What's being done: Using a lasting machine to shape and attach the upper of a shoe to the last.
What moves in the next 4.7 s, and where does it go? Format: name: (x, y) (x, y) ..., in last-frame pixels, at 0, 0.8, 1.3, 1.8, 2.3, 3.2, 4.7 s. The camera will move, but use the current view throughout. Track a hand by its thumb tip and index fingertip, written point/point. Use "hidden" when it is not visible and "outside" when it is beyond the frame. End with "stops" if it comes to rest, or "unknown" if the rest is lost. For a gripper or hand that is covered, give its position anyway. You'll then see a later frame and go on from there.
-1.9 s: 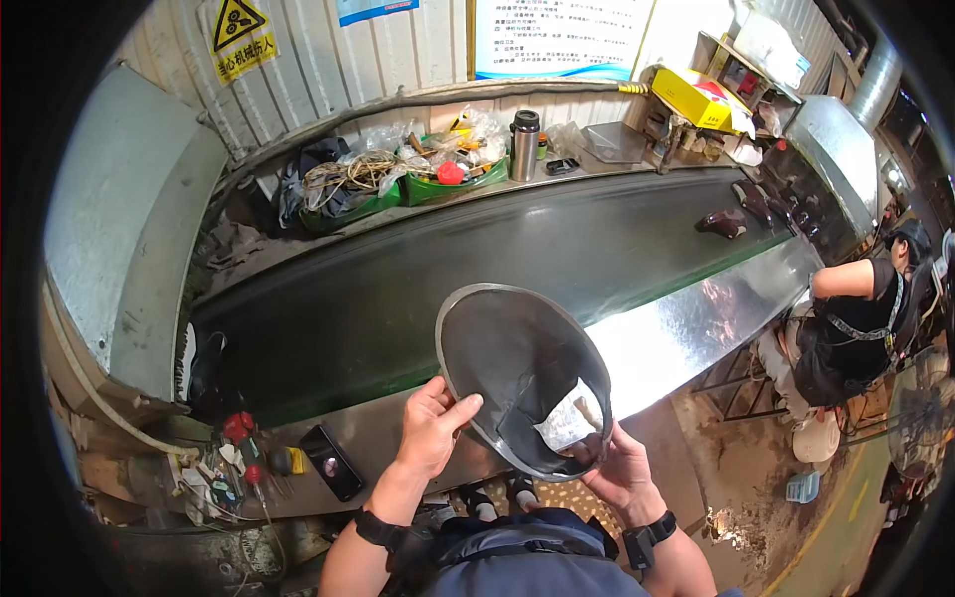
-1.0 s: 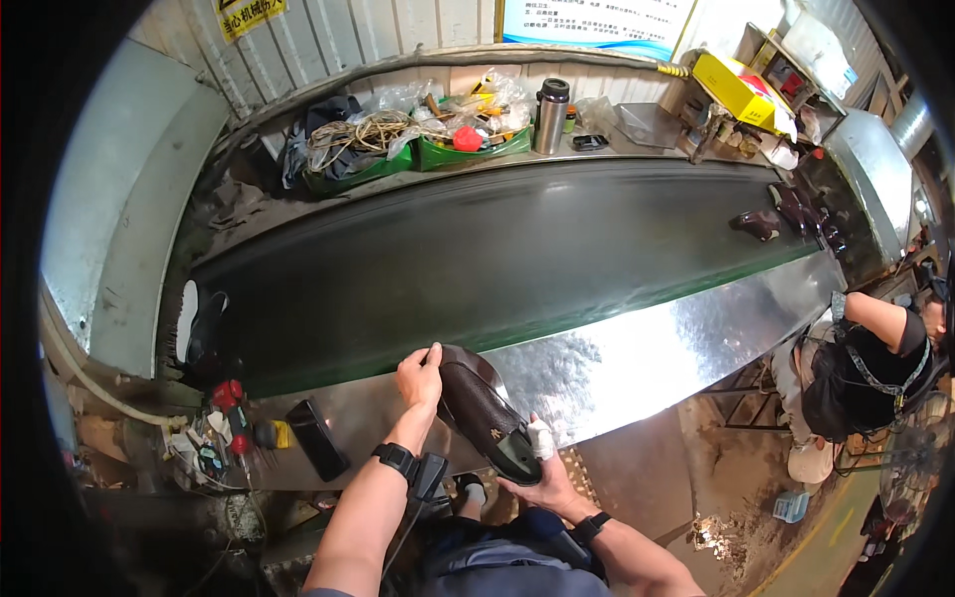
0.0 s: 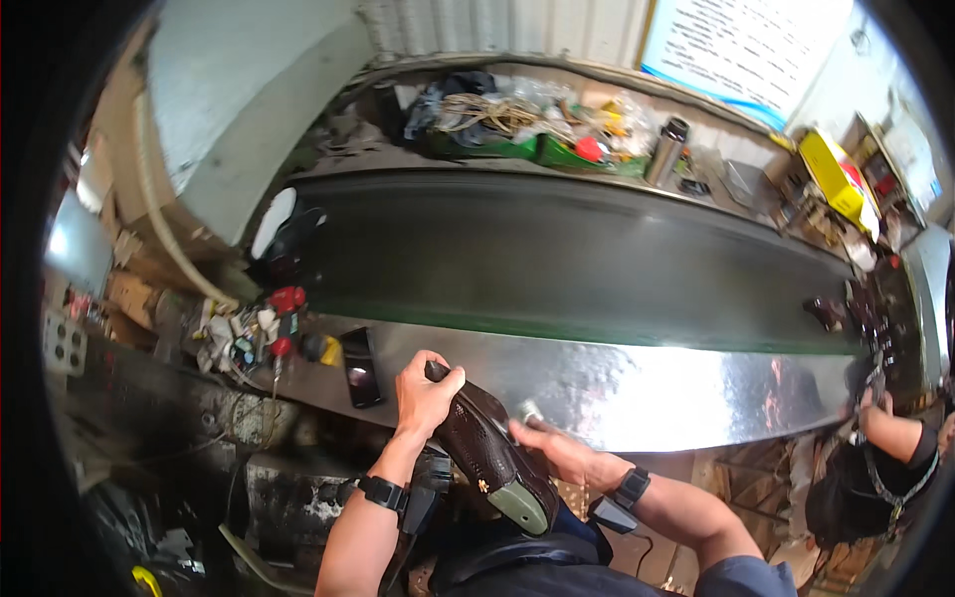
dark brown patterned loafer upper: (485, 445) outside outside (206, 594) (215, 581) stops
green shoe last with white insole: (518, 504) outside outside outside outside outside (248, 593)
left hand: (458, 372)/(443, 371) (218, 589)/outside outside outside/(227, 595) (236, 593)/(236, 582) (239, 595)/(245, 586) outside
right hand: (520, 420)/(532, 421) (249, 585)/(248, 579) (220, 585)/(224, 578) (214, 571)/(214, 566) (221, 557)/(221, 555) (218, 549)/(227, 547) (236, 557)/(238, 545)

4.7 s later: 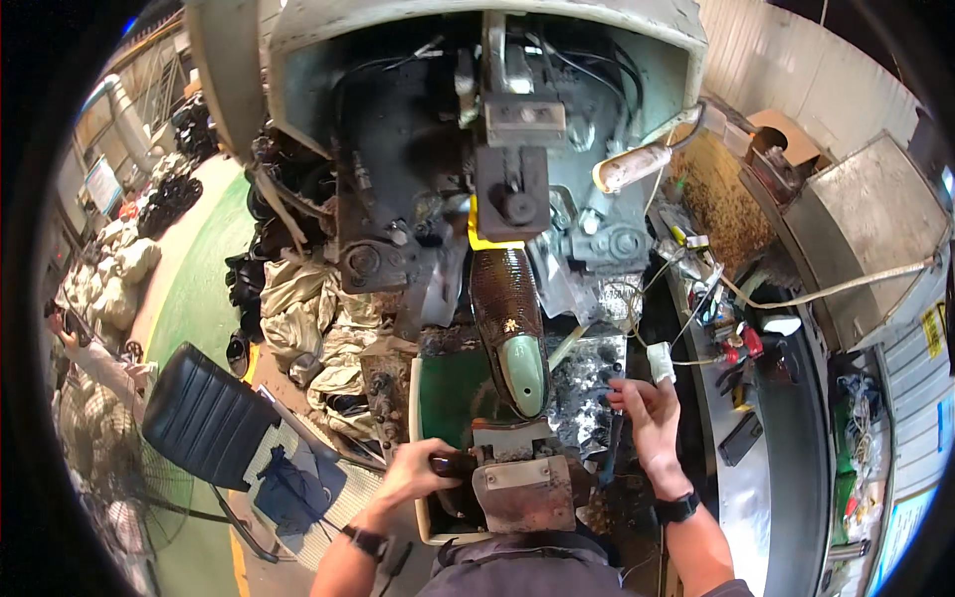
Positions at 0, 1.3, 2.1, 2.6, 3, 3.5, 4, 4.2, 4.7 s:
dark brown patterned loafer upper: (504, 301) hidden hidden hidden hidden hidden (699, 433) (676, 477) outside
green shoe last with white insole: (521, 372) hidden hidden hidden hidden hidden (716, 450) (686, 482) outside
glossy brown loafer on a last: (452, 466) (671, 518) (687, 543) outside stops
left hand: (456, 478)/(451, 452) (743, 491)/(745, 502) (744, 498)/(735, 500) (713, 437)/(709, 434) (689, 395)/(686, 383) (526, 372)/(446, 330) (673, 435)/(677, 440) (694, 453)/(696, 462) (722, 476)/(714, 476)
right hand: (630, 386)/(626, 379) (741, 581)/(797, 549) (762, 570)/(753, 565) outside (725, 528)/(722, 533) (718, 512)/(729, 493) (770, 476)/(757, 463) (789, 497)/(780, 488) outside

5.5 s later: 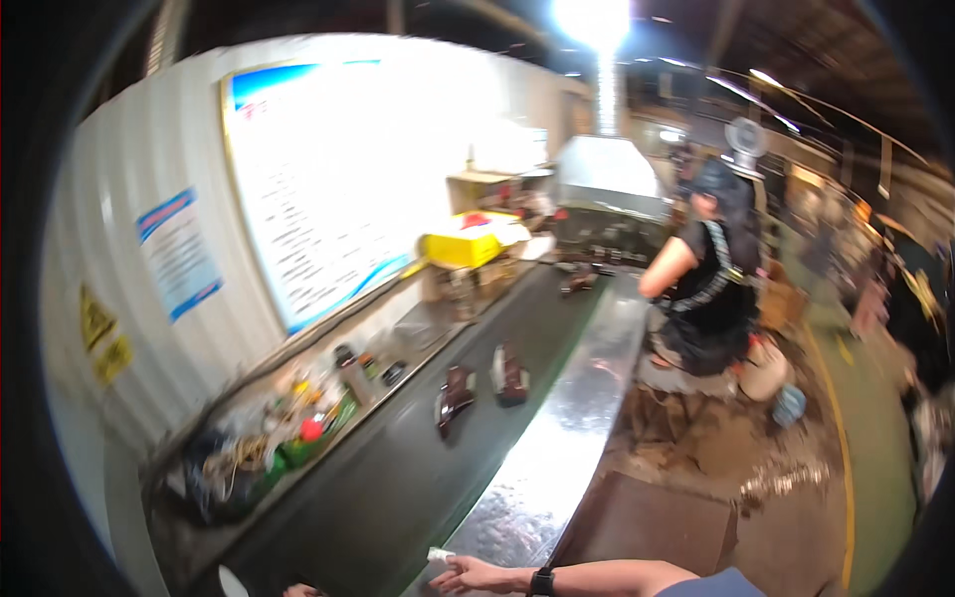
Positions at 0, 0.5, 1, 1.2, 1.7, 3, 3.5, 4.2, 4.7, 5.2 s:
dark brown patterned loafer upper: outside (423, 567) (452, 562) (456, 554) (461, 578) outside outside hidden hidden hidden
green shoe last with white insole: (233, 584) (264, 596) outside outside outside outside outside hidden hidden hidden
left hand: outside outside outside outside outside (437, 595)/outside outside unknown
right hand: (444, 581)/(436, 569) (463, 571)/(461, 572) (486, 546)/(472, 553) (508, 535)/(498, 545) (549, 541)/(536, 544) outside outside unknown

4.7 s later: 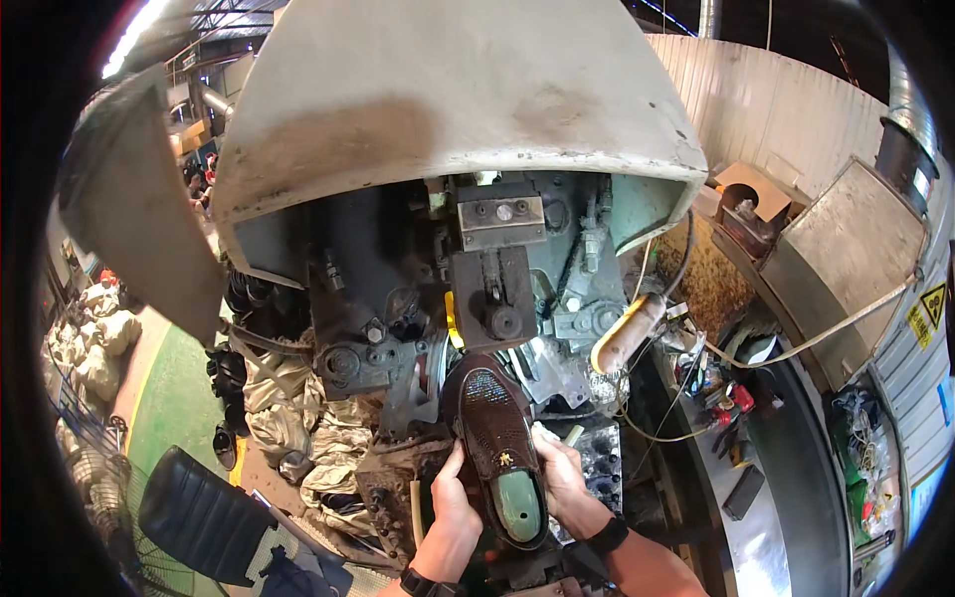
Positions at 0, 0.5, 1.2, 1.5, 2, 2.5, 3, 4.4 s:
green shoe last with white insole: (516, 504) (522, 506) (517, 511) (516, 513) (512, 517) (497, 510) (497, 510) hidden
left hand: (459, 442)/(480, 437) (460, 443)/(481, 437) (460, 445)/(476, 435) (459, 444)/(476, 438) (459, 441)/(481, 433) (361, 550)/(360, 550) (417, 573)/(416, 570) (710, 574)/(713, 557)
right hand: (533, 433)/(525, 427) (535, 432)/(527, 427) (533, 430)/(520, 427) (531, 430)/(518, 428) (534, 431)/(518, 429) (603, 469)/(610, 461) (640, 508)/(652, 501) outside

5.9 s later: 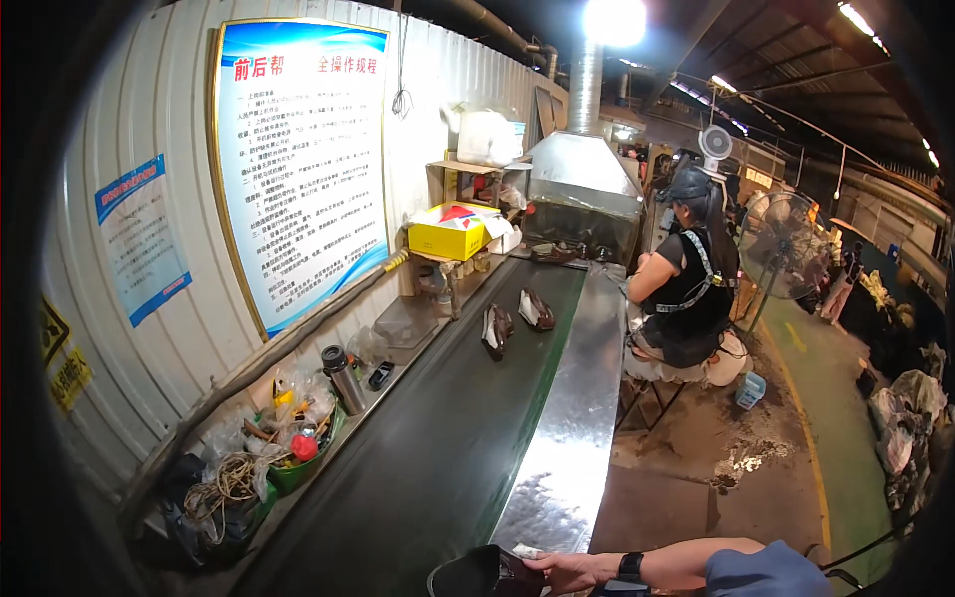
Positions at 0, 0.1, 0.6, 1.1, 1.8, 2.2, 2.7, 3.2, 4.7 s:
dark brown patterned loafer upper: (485, 575) (484, 579) (525, 545) (561, 582) outside outside (516, 585) (550, 594) outside
left hand: outside outside outside (575, 580)/(567, 569) outside (531, 595)/outside outside outside outside
right hand: (527, 566)/(513, 574) (524, 567)/(510, 572) (558, 547)/(544, 529) (600, 594)/(572, 578) outside/(602, 586) (564, 593)/(530, 577) (602, 537)/(580, 555) (595, 556)/(575, 554) outside/(562, 588)

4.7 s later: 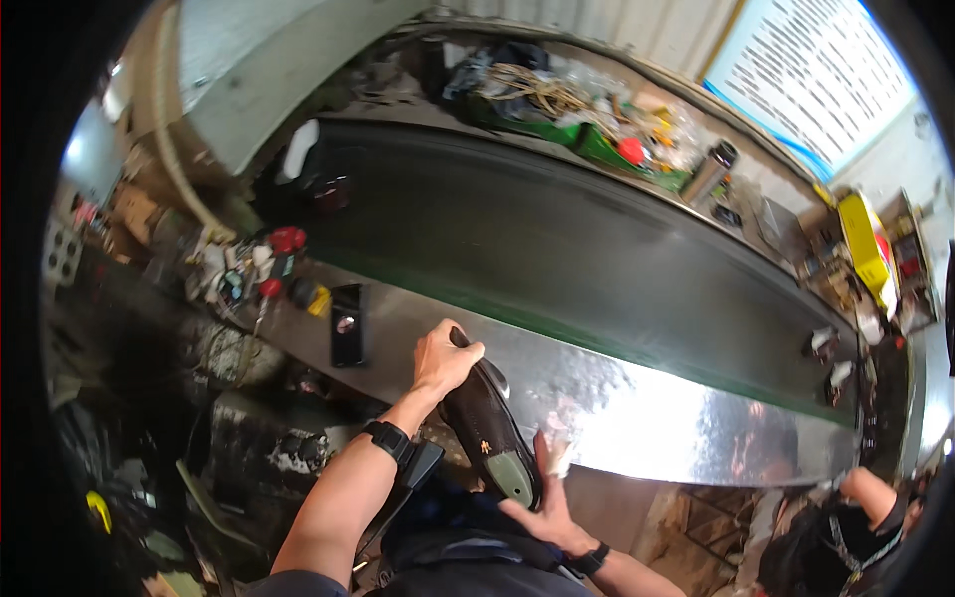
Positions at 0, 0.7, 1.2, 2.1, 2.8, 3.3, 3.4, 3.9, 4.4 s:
dark brown patterned loafer upper: hidden (128, 533) (148, 531) hidden hidden hidden hidden hidden hidden
green shoe last with white insole: hidden (162, 558) (190, 563) hidden hidden hidden hidden hidden hidden
dark brown patterned loafer upper: (480, 418) (254, 512) (204, 535) (180, 511) (187, 504) (188, 506) (187, 506) stops
green shoe last with white insole: (510, 476) (314, 576) (258, 586) (216, 543) (231, 538) (233, 539) (233, 539) (247, 525) (247, 525)
left hand: (477, 346)/(461, 341) (167, 479)/(178, 477) (195, 553)/(169, 551) (170, 547)/(172, 534) (183, 537)/(186, 528) (181, 538)/(185, 528) (182, 538)/(184, 527) (213, 575)/(218, 568) outside
right hand: (505, 494)/(545, 438) (246, 516)/(246, 505) (185, 542)/(189, 526) (168, 513)/(169, 501) (171, 507)/(169, 498) (164, 503)/(169, 498) (162, 504)/(168, 502) (191, 475)/(200, 469) (339, 452)/(342, 448)

